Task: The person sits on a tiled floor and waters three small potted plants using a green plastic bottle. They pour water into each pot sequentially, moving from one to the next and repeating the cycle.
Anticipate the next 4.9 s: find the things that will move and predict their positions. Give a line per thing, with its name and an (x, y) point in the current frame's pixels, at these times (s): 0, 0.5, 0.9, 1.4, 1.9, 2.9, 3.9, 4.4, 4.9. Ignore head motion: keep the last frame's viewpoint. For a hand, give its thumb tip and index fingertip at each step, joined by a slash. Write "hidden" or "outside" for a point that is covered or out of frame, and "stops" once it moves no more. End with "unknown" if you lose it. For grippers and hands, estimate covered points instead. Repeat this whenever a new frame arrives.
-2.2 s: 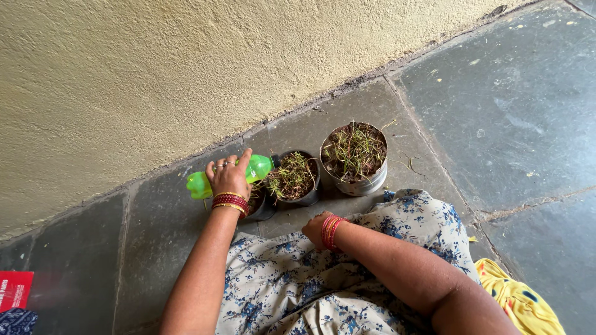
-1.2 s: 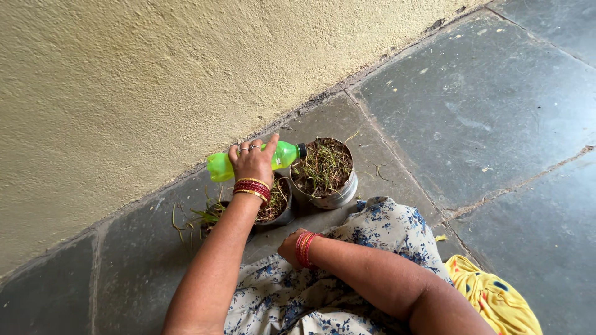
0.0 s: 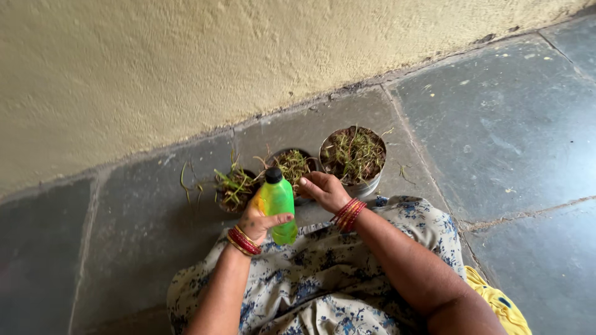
green plastic bottle with black cap: (279, 207) (289, 222) (299, 182) (381, 107) (395, 110) (390, 108) stops
left hand: (290, 217)/(285, 185) (304, 235)/(277, 188) (303, 226)/(285, 192) (309, 262)/(313, 248) (311, 266)/(316, 248) (312, 267)/(312, 261) (311, 297)/(324, 298) (308, 295)/(315, 293) (309, 298)/(318, 297)
right hand: (303, 182)/(299, 179) (284, 235)/(278, 205) (288, 206)/(289, 167) (369, 117)/(355, 92) (384, 131)/(365, 104) (382, 130)/(356, 107) stops

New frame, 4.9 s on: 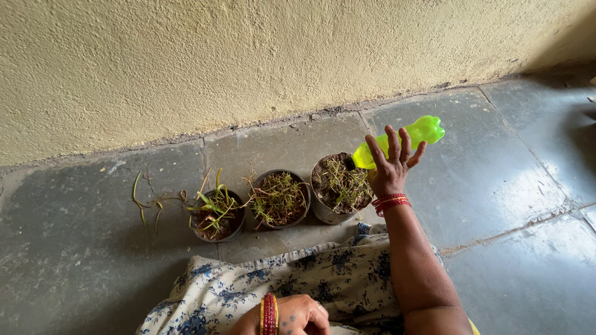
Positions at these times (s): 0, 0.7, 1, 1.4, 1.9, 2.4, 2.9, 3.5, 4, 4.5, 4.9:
green plastic bottle with black cap: (396, 143) (373, 146) (344, 151) (332, 153) (302, 153) (238, 147) (262, 167) (315, 223) (286, 239) (269, 204) (291, 167)
left hand: outside outside outside (323, 318)/(306, 307) (323, 323)/(305, 306) (325, 318)/(308, 302) (322, 318)/(307, 300) (305, 278)/(295, 274) (296, 254)/(275, 214) (278, 225)/(264, 179) (292, 186)/(307, 143)
right hand: (381, 163)/(365, 139) (360, 167)/(340, 144) (331, 166)/(306, 151) (319, 169)/(294, 156) (297, 173)/(263, 157) (233, 173)/(195, 168) (249, 187)/(242, 154) (308, 235)/(307, 197) (287, 255)/(275, 212) (288, 270)/(286, 247) (282, 273)/(275, 255)

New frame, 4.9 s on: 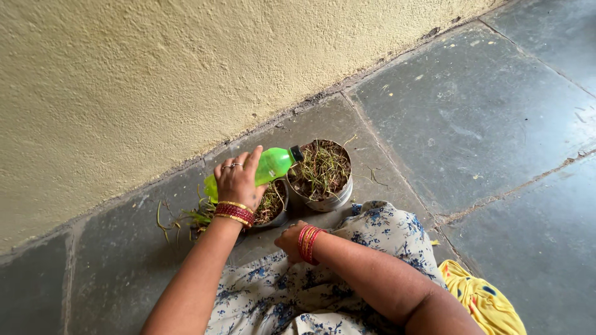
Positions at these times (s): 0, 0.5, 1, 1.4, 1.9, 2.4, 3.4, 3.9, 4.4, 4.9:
green plastic bottle with black cap: (253, 171) (265, 162) (267, 160) (268, 159) (253, 168) (189, 195) (146, 229) (137, 243) (165, 238) (231, 274)
left hand: (264, 187)/(259, 146) (268, 173)/(279, 140) (269, 172)/(282, 139) (270, 173)/(282, 138) (259, 183)/(262, 145) (196, 207)/(201, 172) (159, 237)/(153, 204) (148, 250)/(142, 219) (187, 250)/(156, 229) (242, 283)/(234, 254)
right hand: (291, 262)/(284, 247) (288, 267)/(280, 248) (288, 268)/(280, 247) (288, 268)/(280, 248) (292, 264)/(282, 247) (289, 264)/(285, 244) (293, 263)/(283, 244) (301, 259)/(291, 239) stops

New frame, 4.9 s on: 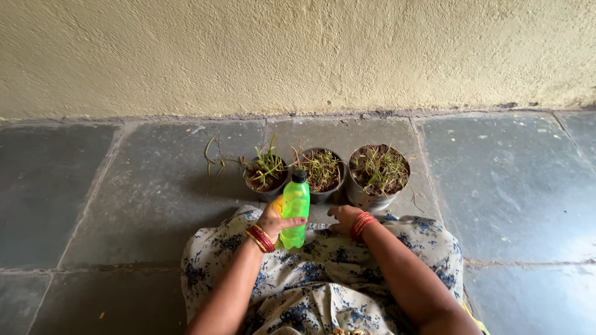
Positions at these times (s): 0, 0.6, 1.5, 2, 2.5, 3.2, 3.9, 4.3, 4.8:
green plastic bottle with black cap: (294, 210) (276, 197) (256, 188) (265, 188) (283, 193) (339, 187) (452, 112) (444, 122) (443, 118)
left hand: (303, 221)/(302, 196) (288, 207)/(280, 188) (271, 194)/(258, 179) (281, 198)/(268, 177) (297, 209)/(288, 181) (319, 233)/(321, 199) (309, 255)/(315, 234) stops
right hand: (331, 229)/(329, 213) (320, 237)/(325, 235) (314, 268)/(318, 265) (309, 249)/(316, 245) (308, 214)/(314, 187) (324, 203)/(337, 170) (441, 119)/(428, 97) (431, 135)/(420, 111) (430, 134)/(415, 108)

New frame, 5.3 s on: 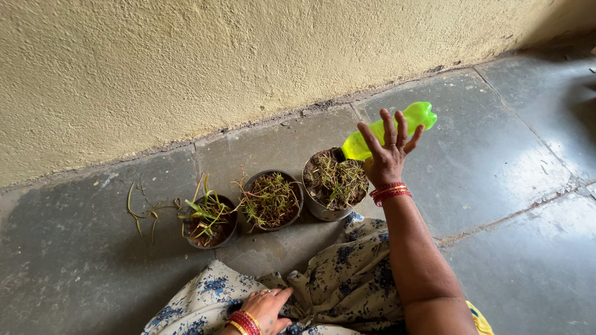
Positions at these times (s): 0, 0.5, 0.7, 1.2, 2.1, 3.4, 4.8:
green plastic bottle with black cap: (387, 132) (344, 143) (330, 147) (316, 153) (225, 161) (388, 131) (339, 150)
left hand: (289, 325)/(289, 289) (289, 324)/(288, 295) (288, 326)/(290, 295) (286, 325)/(291, 293) (289, 333)/(288, 300) (281, 319)/(276, 291) (224, 286)/(209, 275)
right hand: (373, 146)/(357, 125) (337, 158)/(311, 140) (322, 164)/(295, 148) (312, 171)/(283, 154) (230, 177)/(187, 169) (371, 145)/(353, 128) (323, 169)/(303, 156)

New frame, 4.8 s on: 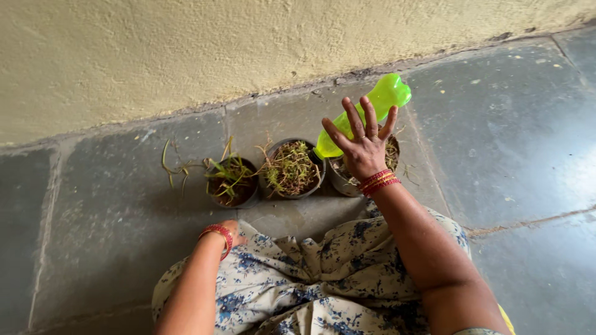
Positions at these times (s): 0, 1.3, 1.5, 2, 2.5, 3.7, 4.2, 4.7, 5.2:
green plastic bottle with black cap: (361, 117) (262, 124) (260, 126) (306, 157) (295, 210) (262, 171) (284, 138) (310, 119) (316, 118)
left hand: (246, 243)/(235, 231) (254, 241)/(245, 232) (255, 242)/(246, 233) (255, 239)/(244, 231) (249, 233)/(248, 215) (275, 189)/(254, 146) (294, 160)/(305, 112) (306, 137)/(333, 101) (316, 139)/(336, 99)
right hand: (344, 138)/(323, 121) (266, 143)/(223, 135) (263, 141)/(221, 131) (293, 177)/(302, 133) (290, 226)/(290, 181) (281, 185)/(272, 176) (290, 253)/(287, 234) (288, 242)/(281, 228) (288, 246)/(282, 225)

